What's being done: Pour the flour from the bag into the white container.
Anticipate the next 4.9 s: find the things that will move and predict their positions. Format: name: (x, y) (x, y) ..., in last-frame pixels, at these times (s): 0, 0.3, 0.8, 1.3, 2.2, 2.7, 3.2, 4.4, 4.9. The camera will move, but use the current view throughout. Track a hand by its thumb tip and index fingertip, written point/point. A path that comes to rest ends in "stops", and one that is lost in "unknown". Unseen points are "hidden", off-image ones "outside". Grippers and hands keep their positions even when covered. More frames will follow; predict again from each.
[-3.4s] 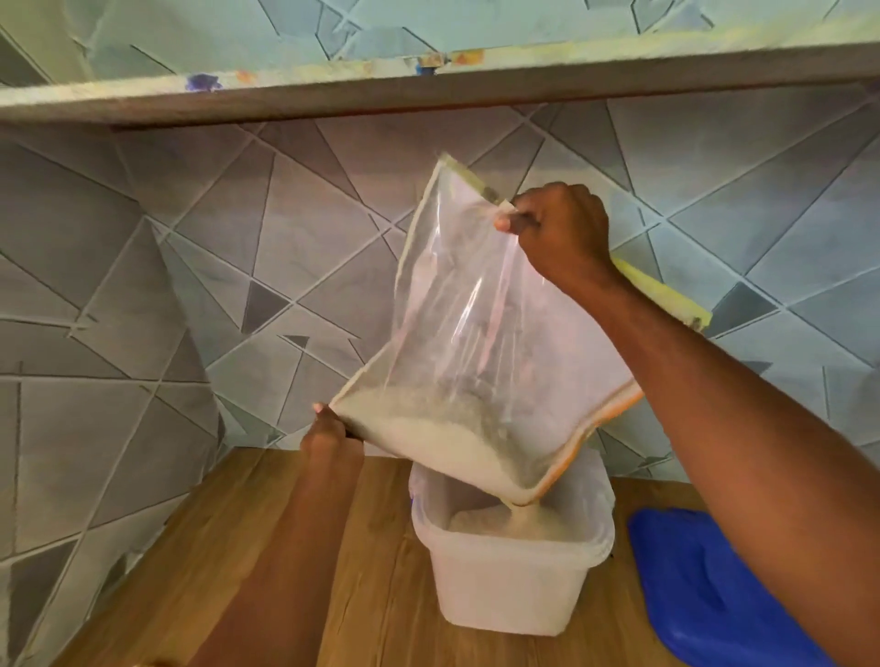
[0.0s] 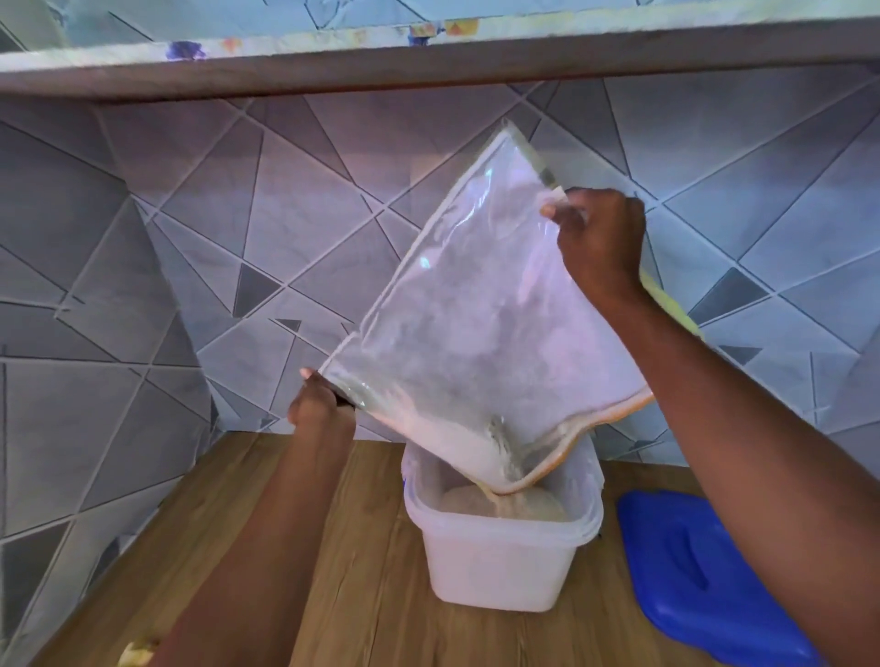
plastic flour bag: (498, 323) (497, 334) (492, 333) (484, 325) (494, 307) (495, 302) (502, 296) (501, 305) (498, 291)
left hand: (307, 374)/(326, 386) (312, 363)/(332, 377) (310, 346)/(330, 361) (315, 326)/(326, 336) (306, 305)/(321, 317) (307, 300)/(324, 312) (306, 284)/(327, 294) stops
right hand: (542, 198)/(548, 211) (537, 214)/(547, 228) (536, 220)/(544, 231) (533, 214)/(527, 217) (571, 201)/(579, 232) (585, 203)/(600, 236) (598, 195)/(627, 231) (586, 206)/(617, 236) (583, 212)/(610, 234)

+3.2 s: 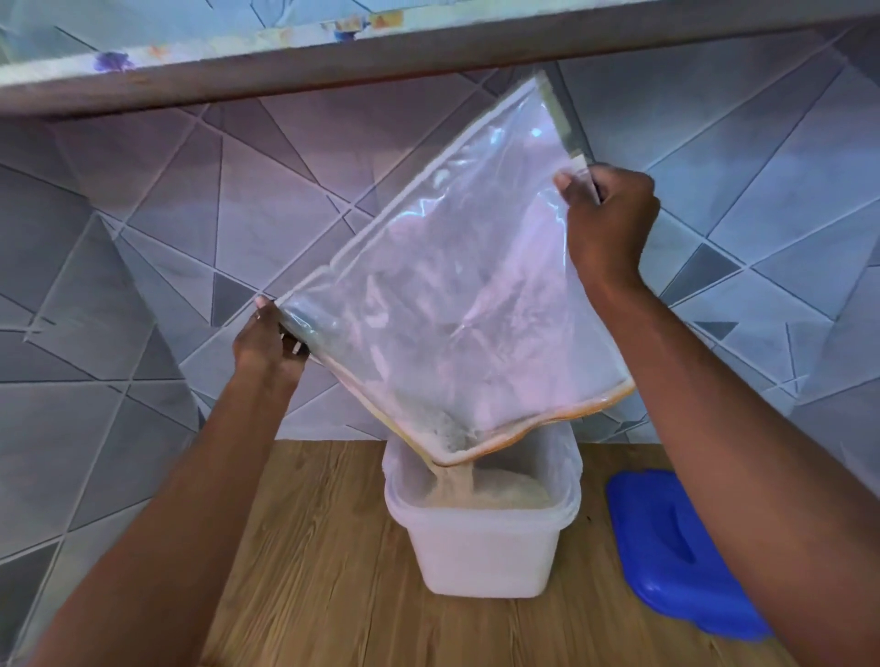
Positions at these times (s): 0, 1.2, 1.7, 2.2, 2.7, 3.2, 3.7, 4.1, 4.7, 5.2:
plastic flour bag: (465, 289) (471, 296) (465, 283) (461, 295) (465, 268) (452, 294) (456, 283) (455, 293) (451, 304) (439, 278)
left hand: (270, 290)/(294, 299) (278, 288)/(301, 297) (276, 289)/(296, 297) (268, 293)/(293, 299) (270, 293)/(288, 300) (269, 301)/(287, 311) (277, 302)/(292, 312) (277, 310)/(297, 316) (271, 317)/(289, 327) (253, 314)/(246, 333)
right hand: (549, 181)/(579, 216) (537, 193)/(572, 221) (536, 199)/(566, 220) (531, 197)/(570, 219) (551, 156)/(560, 192) (523, 178)/(526, 196) (524, 176)/(541, 212) (503, 178)/(548, 209) (499, 186)/(534, 209) (487, 167)/(496, 190)

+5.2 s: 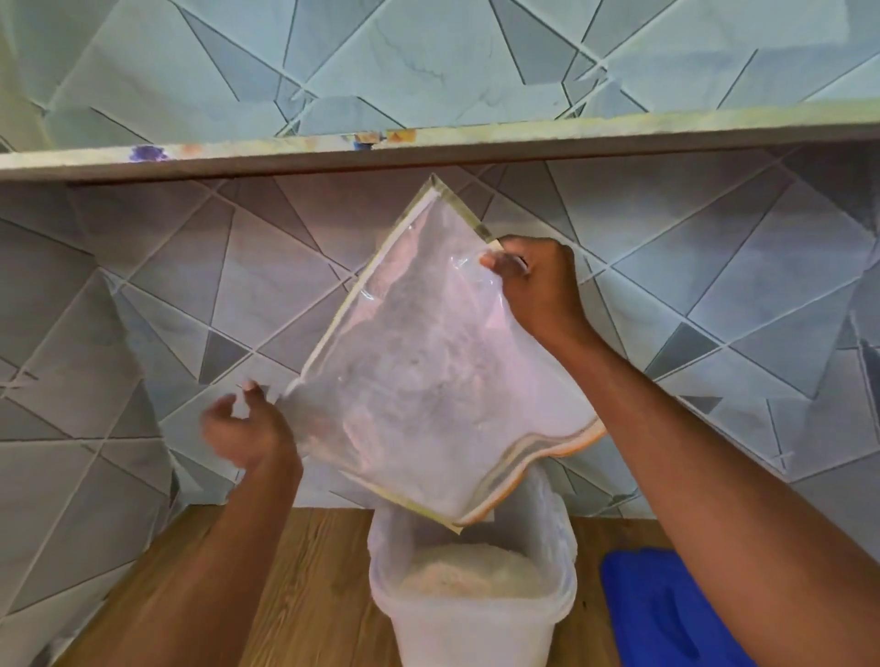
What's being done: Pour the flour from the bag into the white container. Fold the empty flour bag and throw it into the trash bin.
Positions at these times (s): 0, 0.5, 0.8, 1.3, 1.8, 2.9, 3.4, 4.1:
plastic flour bag: (440, 360) (390, 368) (382, 364) (352, 382) (266, 495) (240, 633) (214, 642) (214, 642)
left hand: (247, 379)/(238, 397) (322, 300)/(319, 326) (305, 300)/(306, 327) (243, 322)/(238, 349) (130, 491)/(105, 522) outside (232, 533)/(233, 520) (559, 600)/(551, 578)
right hand: (484, 253)/(493, 273) (442, 279)/(456, 256) (486, 346)/(594, 307) (430, 380)/(438, 366) (309, 412)/(327, 386) (270, 520)/(277, 502) (292, 484)/(301, 476) (682, 659)/(698, 639)

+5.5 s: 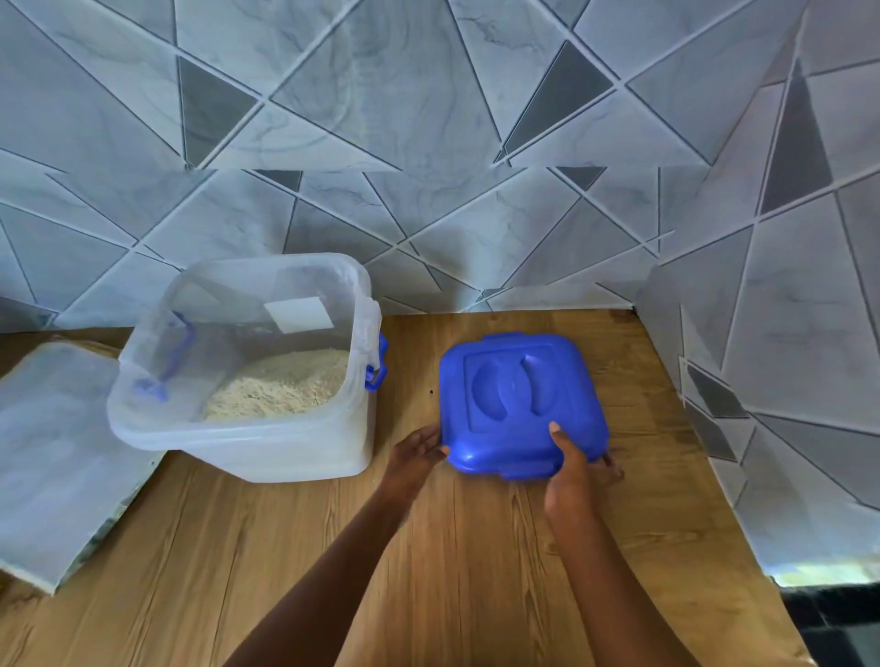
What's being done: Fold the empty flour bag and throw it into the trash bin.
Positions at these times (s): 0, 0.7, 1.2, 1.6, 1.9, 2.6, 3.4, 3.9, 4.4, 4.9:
blue container lid: (520, 403) (499, 289) (326, 329) (311, 336) (303, 328) (299, 336) stops
left hand: (445, 454)/(440, 429) (345, 350)/(357, 330) (104, 342)/(131, 326) (101, 343)/(118, 320) (107, 337)/(125, 318) (132, 332)/(137, 325) (154, 333)/(135, 335) (153, 335)/(144, 344) (135, 334)/(137, 318) (149, 342)/(162, 364)
right hand: (550, 428)/(585, 436) (560, 353)/(555, 324) (368, 279)/(357, 285) (348, 280)/(385, 306) (335, 275)/(369, 302) (321, 283)/(352, 309) (302, 294)/(367, 309) (316, 293)/(354, 303) (327, 286)/(345, 319) (327, 290)/(361, 309)

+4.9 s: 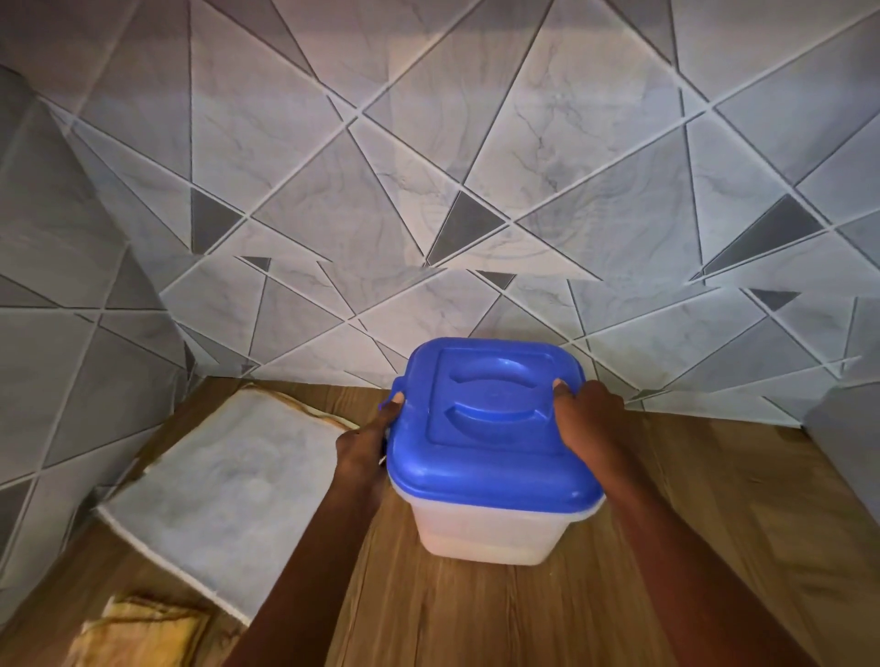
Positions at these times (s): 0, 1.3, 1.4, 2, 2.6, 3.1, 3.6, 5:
plastic flour bag: (231, 495) (231, 495) (231, 495) (231, 495) (231, 495) (231, 495) (231, 495) (296, 512)
white plastic container: (491, 523) (491, 523) (500, 521) (540, 475) (542, 454) (553, 437) stops
blue container lid: (492, 417) (504, 421) (514, 415) (547, 376) (553, 358) stops
left hand: (405, 406)/(405, 427) (436, 395)/(433, 386) (446, 381)/(436, 374) (473, 349)/(471, 340) (466, 368)/(474, 364) (408, 504)/(422, 502) (214, 496)/(217, 479) (346, 550)/(346, 539)
right hand: (561, 380)/(579, 399) (572, 402)/(593, 398) (584, 400)/(610, 393) (610, 354)/(638, 352) (650, 385)/(631, 422) (494, 500)/(495, 504) (338, 524)/(349, 526) (384, 498)/(373, 514)

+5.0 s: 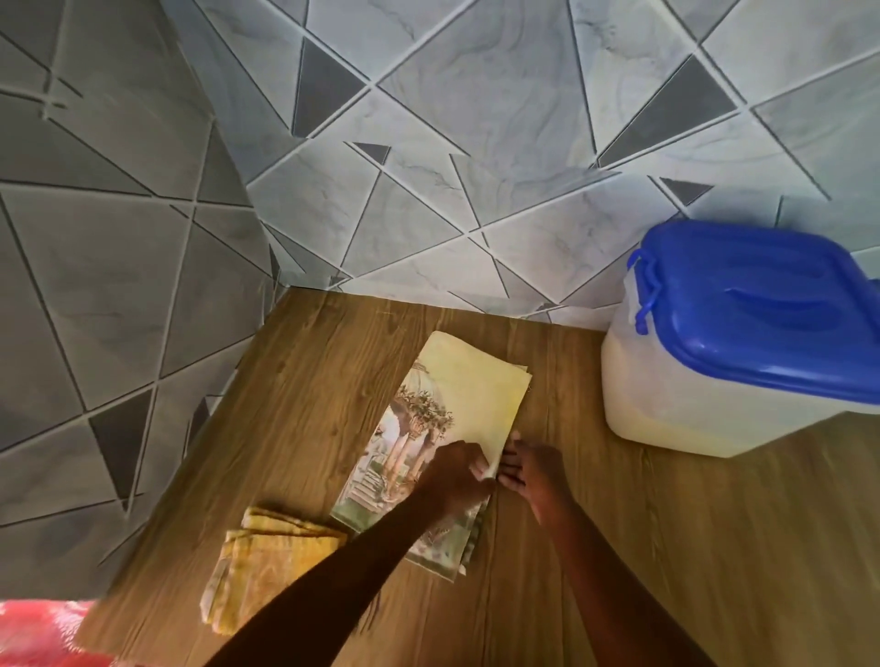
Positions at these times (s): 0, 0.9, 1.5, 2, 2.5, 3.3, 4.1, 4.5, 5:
plastic flour bag: (437, 447) (455, 445) (479, 416) (474, 465) (472, 582) outside outside outside outside
left hand: (486, 487)/(486, 476) (408, 437)/(408, 414) (388, 460)/(415, 435) (427, 492)/(426, 446) (411, 592)/(403, 547) outside outside outside outside
right hand: (512, 435)/(499, 449) (502, 463)/(514, 433) (510, 483)/(510, 450) (508, 501)/(517, 464) (523, 556)/(506, 499) outside outside outside outside

